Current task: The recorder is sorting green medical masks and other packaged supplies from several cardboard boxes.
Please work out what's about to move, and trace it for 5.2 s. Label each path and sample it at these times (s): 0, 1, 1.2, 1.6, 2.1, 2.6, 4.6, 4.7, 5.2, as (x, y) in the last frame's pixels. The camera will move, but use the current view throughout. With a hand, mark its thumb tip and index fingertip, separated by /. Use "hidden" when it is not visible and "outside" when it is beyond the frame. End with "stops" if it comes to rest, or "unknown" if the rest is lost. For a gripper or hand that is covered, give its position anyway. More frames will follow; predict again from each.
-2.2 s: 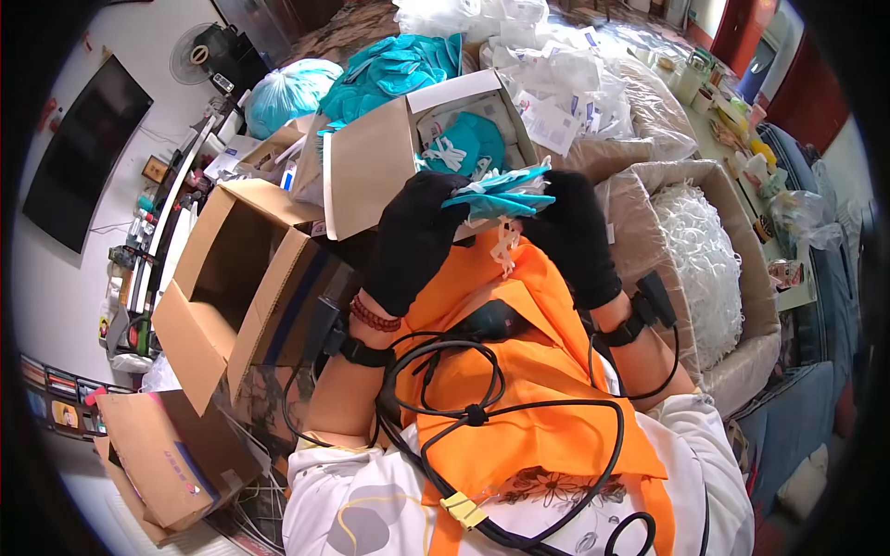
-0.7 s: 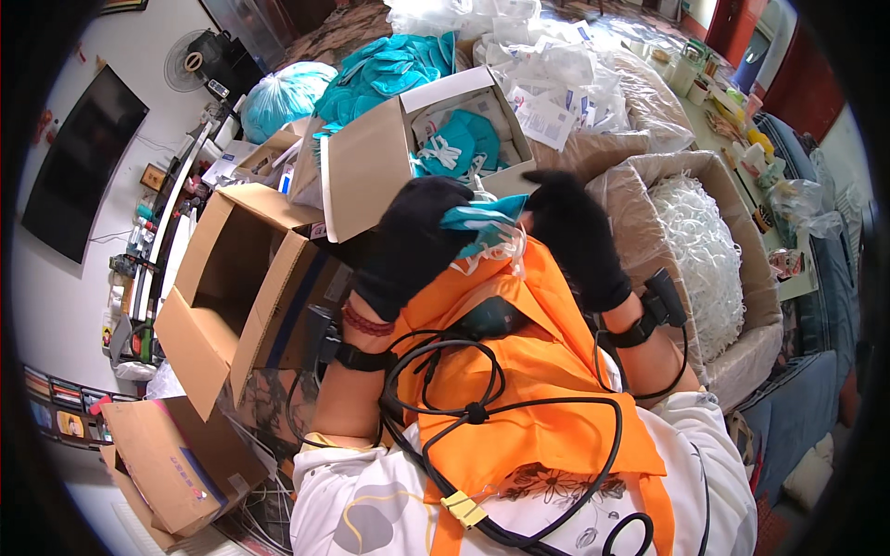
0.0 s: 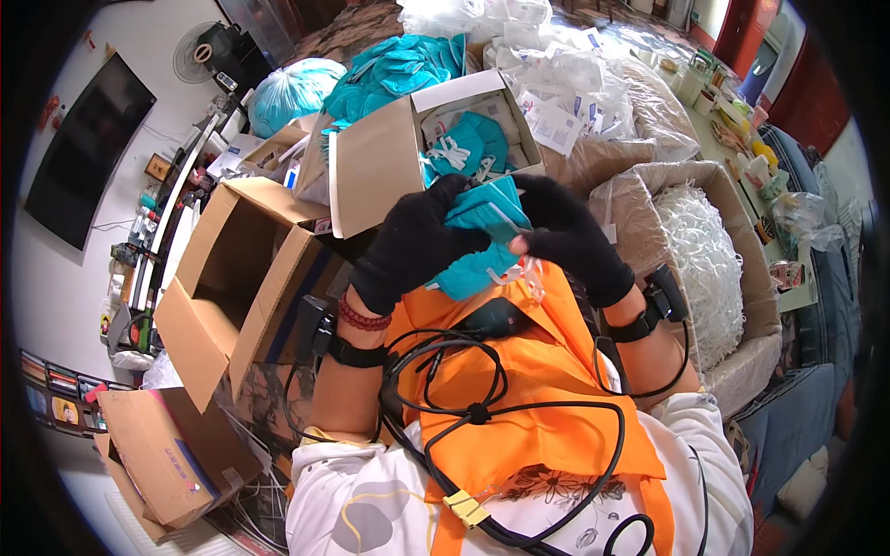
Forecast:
stack of teal masks: (483, 229) (534, 159) (554, 155) (536, 193) (500, 226) (499, 249) (440, 204) (349, 192) (441, 269)
left hand: (484, 240)/(472, 199) (512, 222)/(513, 194) (509, 229)/(487, 178) (500, 235)/(511, 205) (482, 224)/(497, 208) (462, 214)/(467, 194) (413, 170)/(408, 154) (334, 146)/(344, 140) (435, 190)/(459, 199)
right hand: (514, 237)/(507, 188) (544, 179)/(536, 173) (563, 169)/(550, 177) (522, 208)/(519, 237) (511, 232)/(515, 260) (515, 271)/(521, 197) (532, 301)/(515, 298) (548, 287)/(530, 286) (462, 246)/(455, 202)

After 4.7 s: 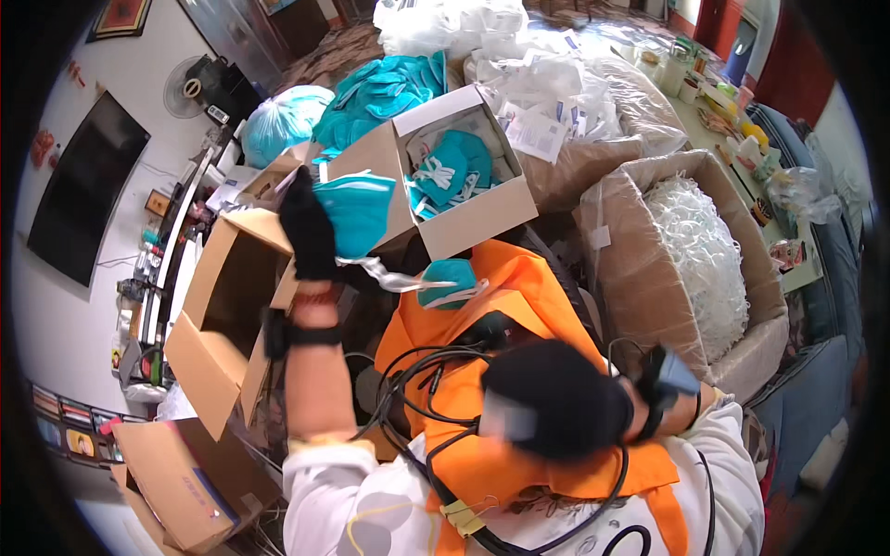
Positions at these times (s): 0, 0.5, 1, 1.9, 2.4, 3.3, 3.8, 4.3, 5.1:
stack of teal masks: (355, 213) (442, 284) (471, 248) (451, 280) (349, 217) (259, 304) hidden hidden hidden
single teal mask: (448, 282) (448, 282) (448, 282) (448, 282) (448, 282) (448, 282) (448, 282) (515, 285) (507, 203)
bunch of white ear loops: hidden hidden hidden (474, 257) (412, 457) (494, 271) (498, 212) (634, 148) hidden
left hand: (338, 168)/(348, 163) (434, 209)/(457, 217) (468, 197)/(461, 194) (469, 214)/(470, 205) (319, 181)/(332, 175) (211, 300)/(202, 302) (363, 251)/(359, 204) (502, 314)/(510, 263) (476, 214)/(477, 193)
right hand: (545, 297)/(529, 297) (460, 261)/(454, 219) (487, 252)/(498, 223) (460, 247)/(458, 262) (427, 407)/(421, 378) (485, 225)/(489, 234) (502, 146)/(491, 179) (646, 120)/(640, 108) (632, 228)/(627, 215)

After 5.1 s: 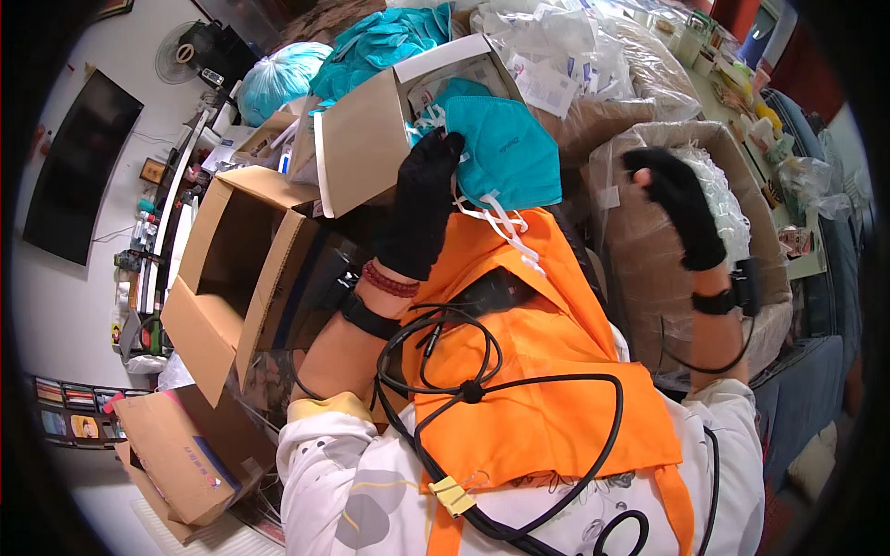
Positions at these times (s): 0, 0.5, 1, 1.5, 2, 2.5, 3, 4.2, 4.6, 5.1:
single teal mask: (503, 150) (539, 66) (625, 82) (580, 210) (578, 208) (516, 129) (488, 177) hidden hidden hidden
stack of teal masks: (459, 93) (459, 93) (459, 93) (469, 114) (482, 112) (473, 54) (447, 86) (493, 142) (477, 132) (514, 102)
left hand: (470, 164)/(470, 141) (516, 204)/(525, 217) (489, 205)/(496, 208) (460, 102)/(438, 85) (471, 111)/(472, 97) (447, 55)/(439, 34) (398, 115)/(395, 93) (465, 140)/(467, 122) (441, 123)/(457, 110) (514, 161)/(504, 119)
right hand: (642, 183)/(635, 169) (562, 102)/(559, 111) (650, 100)/(638, 89) (596, 218)/(592, 195) (594, 224)/(598, 209) (549, 141)/(549, 134) (530, 176)/(532, 163) (539, 131)/(538, 121) (528, 148)/(528, 108) (527, 121)/(523, 95)

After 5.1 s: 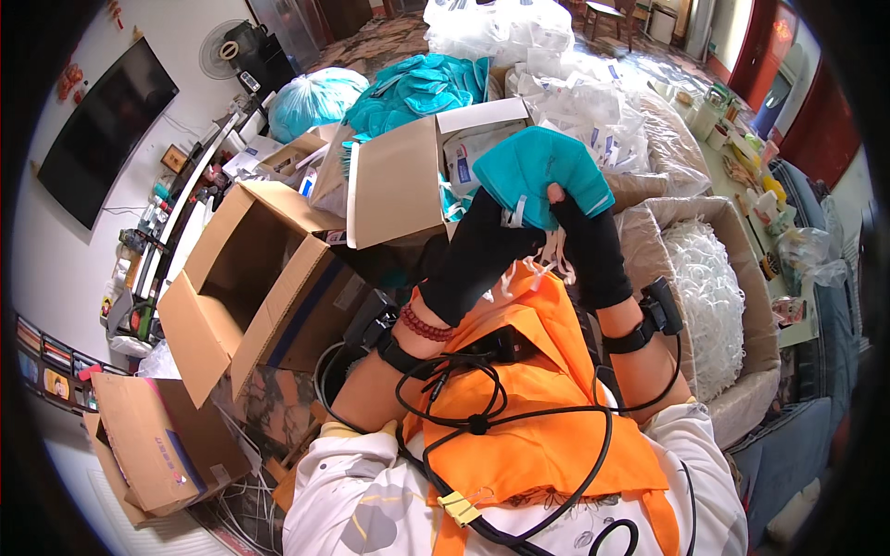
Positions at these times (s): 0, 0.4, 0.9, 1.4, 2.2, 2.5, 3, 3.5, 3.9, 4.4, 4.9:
stack of teal masks: (542, 174) (612, 146) (577, 151) (551, 178) (614, 161) (581, 166) (585, 161) (624, 155) (591, 165) (584, 154) (634, 128)
left hand: (535, 228)/(531, 188) (490, 234)/(495, 239) (524, 220)/(535, 220) (520, 241)/(526, 222) (477, 247)/(476, 235) (498, 231)/(501, 214) (553, 246)/(535, 219) (517, 241)/(506, 232) (521, 214)/(525, 184) (523, 225)/(545, 216) (538, 248)/(567, 257)
right hand: (552, 193)/(550, 168) (637, 155)/(622, 147) (601, 171)/(582, 168) (563, 198)/(557, 180) (634, 174)/(635, 157) (599, 178)/(598, 167) (603, 173)/(595, 164) (644, 167)/(637, 162) (618, 166)/(610, 159) (582, 181)/(579, 178) (624, 153)/(620, 165)

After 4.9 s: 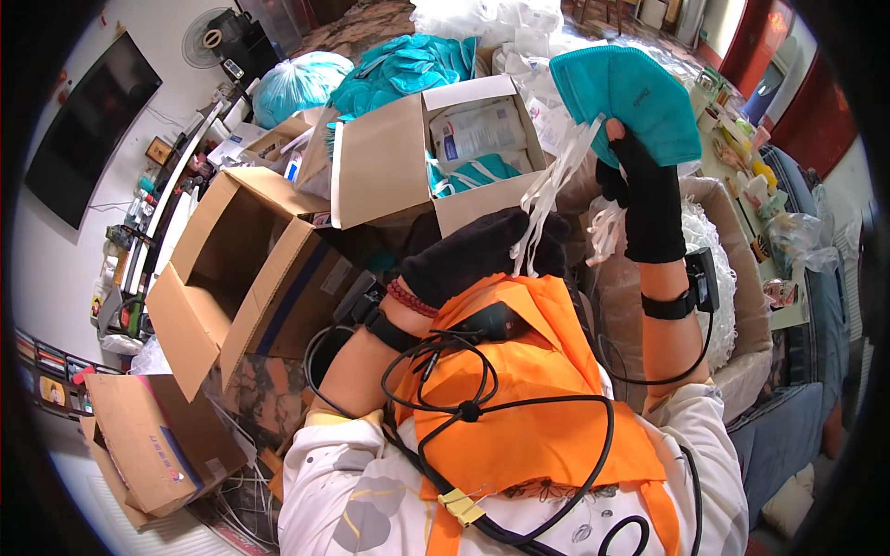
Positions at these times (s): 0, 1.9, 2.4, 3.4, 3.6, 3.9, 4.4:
stack of teal masks: (626, 101) (573, 289) (602, 416) (587, 271) (568, 244) (596, 283) (700, 298)
left hand: (528, 221)/(558, 231) (529, 274)/(562, 278) (495, 414)/(485, 406) (525, 369)/(539, 359) (530, 335)/(546, 323) (492, 355)/(500, 346) (327, 358)/(324, 349)
right hand: (616, 125)/(611, 138) (569, 292)/(551, 268) (587, 402)/(561, 384) (569, 299)/(554, 273) (556, 262)/(542, 239) (585, 321)/(570, 274) (689, 337)/(674, 310)

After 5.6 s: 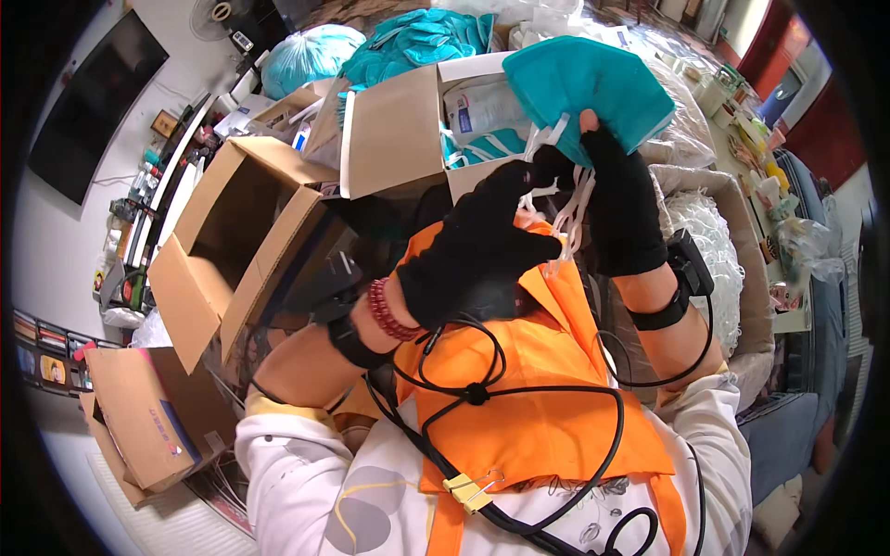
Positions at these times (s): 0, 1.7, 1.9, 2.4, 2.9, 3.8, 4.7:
stack of teal masks: (587, 93) (708, 83) (652, 108) (547, 253) (540, 371) (687, 146) (552, 171)
left hand: (542, 250)/(541, 173) (510, 264)/(515, 258) (514, 260)/(517, 260) (528, 306)/(544, 276) (496, 384)/(526, 354) (367, 282)/(380, 281) (496, 253)/(517, 246)
right hand: (593, 120)/(579, 122) (684, 140)/(685, 106) (642, 185)/(642, 146) (548, 298)/(530, 263) (561, 413)/(536, 386) (652, 209)/(635, 189) (540, 262)/(540, 201)

